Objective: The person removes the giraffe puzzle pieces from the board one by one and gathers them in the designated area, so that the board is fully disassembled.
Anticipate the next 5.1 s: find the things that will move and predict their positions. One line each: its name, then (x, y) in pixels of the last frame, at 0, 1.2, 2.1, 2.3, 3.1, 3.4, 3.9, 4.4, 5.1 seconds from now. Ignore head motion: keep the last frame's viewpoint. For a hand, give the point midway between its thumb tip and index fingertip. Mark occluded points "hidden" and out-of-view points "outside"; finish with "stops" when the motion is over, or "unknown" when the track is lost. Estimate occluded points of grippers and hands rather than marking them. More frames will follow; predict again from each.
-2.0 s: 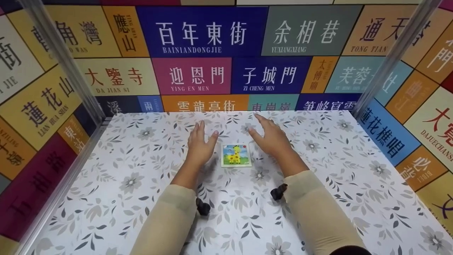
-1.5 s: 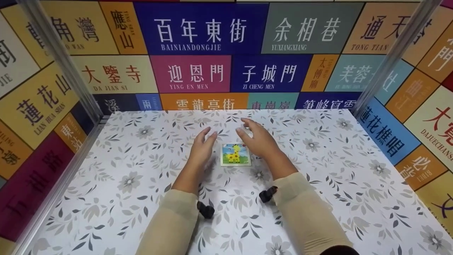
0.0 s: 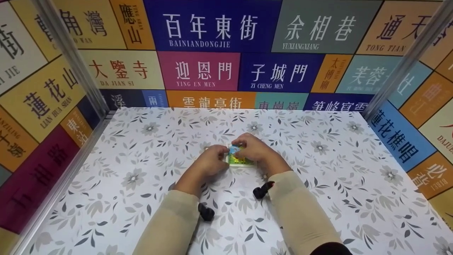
light blue sky corner puzzle piece: (234, 149) (232, 150) (232, 149) (232, 148) (245, 142) (256, 140) (260, 142) (258, 142) hidden
right hand: (238, 146) (237, 147) (237, 145) (238, 143) (251, 137) (263, 134) (267, 137) (264, 135) (245, 143)

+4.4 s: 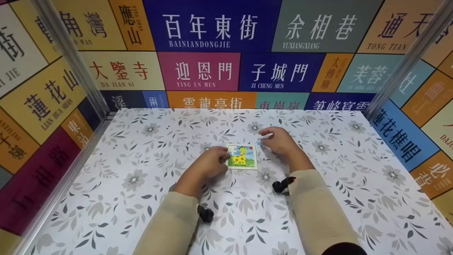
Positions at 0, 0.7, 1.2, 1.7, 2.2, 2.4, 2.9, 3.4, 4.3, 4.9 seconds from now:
giraffe head puzzle piece: (241, 150) (241, 150) (241, 151) (240, 151) (240, 151) (240, 151) (242, 150) (241, 150) (255, 134) (272, 140)
right hand: (265, 135) (245, 143) (243, 148) (242, 150) (242, 149) (242, 150) (243, 147) (244, 147) (259, 131) (277, 135)

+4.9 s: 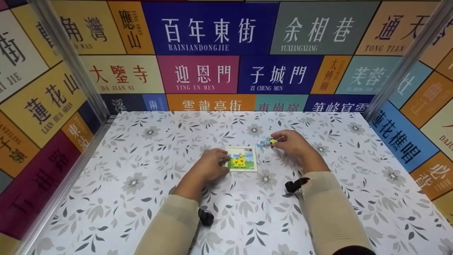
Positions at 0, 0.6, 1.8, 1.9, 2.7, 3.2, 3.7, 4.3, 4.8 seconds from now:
blue corner puzzle piece with red mark: (250, 152) (250, 152) (250, 152) (250, 152) (248, 152) (248, 153) (248, 151) (248, 149) (269, 139)
right hand: (277, 137) (278, 140) (255, 137) (253, 136) (250, 149) (250, 153) (251, 150) (253, 146) (271, 136)

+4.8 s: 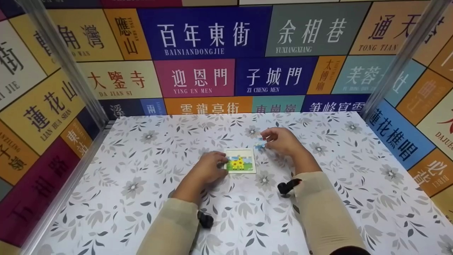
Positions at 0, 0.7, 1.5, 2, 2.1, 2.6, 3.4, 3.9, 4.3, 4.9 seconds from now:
blue corner puzzle piece with red mark: (266, 140) (281, 144) (279, 145) hidden hidden hidden (280, 145) stops
right hand: (268, 137) (286, 138) (285, 139) (257, 143) (250, 145) (235, 149) (238, 157) stops

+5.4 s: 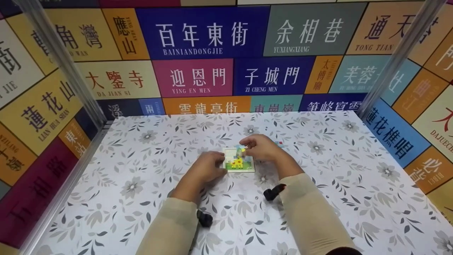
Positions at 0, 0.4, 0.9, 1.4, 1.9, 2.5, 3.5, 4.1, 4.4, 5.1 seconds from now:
blue and yellow edge puzzle piece: (241, 149) (260, 146) (259, 152) stops
yellow giraffe body puzzle piece: (239, 161) (239, 161) (239, 161) (239, 161) (239, 161) (239, 161) (238, 160) (238, 158) (238, 158) (245, 152)
right hand: (246, 145) (264, 142) (265, 150) (265, 150) (261, 146) (246, 143) (242, 155) (243, 156) (243, 155) (250, 146)

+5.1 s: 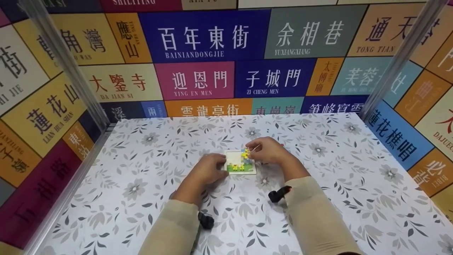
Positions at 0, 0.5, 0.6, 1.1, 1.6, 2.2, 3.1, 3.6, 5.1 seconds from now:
yellow giraffe body puzzle piece: (246, 154) (264, 152) (268, 152) (271, 155) (271, 155) (269, 157) hidden hidden hidden
blue and green edge puzzle piece: (248, 162) (248, 162) (248, 162) (248, 162) (248, 162) (248, 162) (248, 162) (247, 160) (251, 151)
right hand: (251, 148) (270, 147) (273, 147) (277, 150) (277, 151) (270, 146) (248, 150) (251, 157) (254, 149)

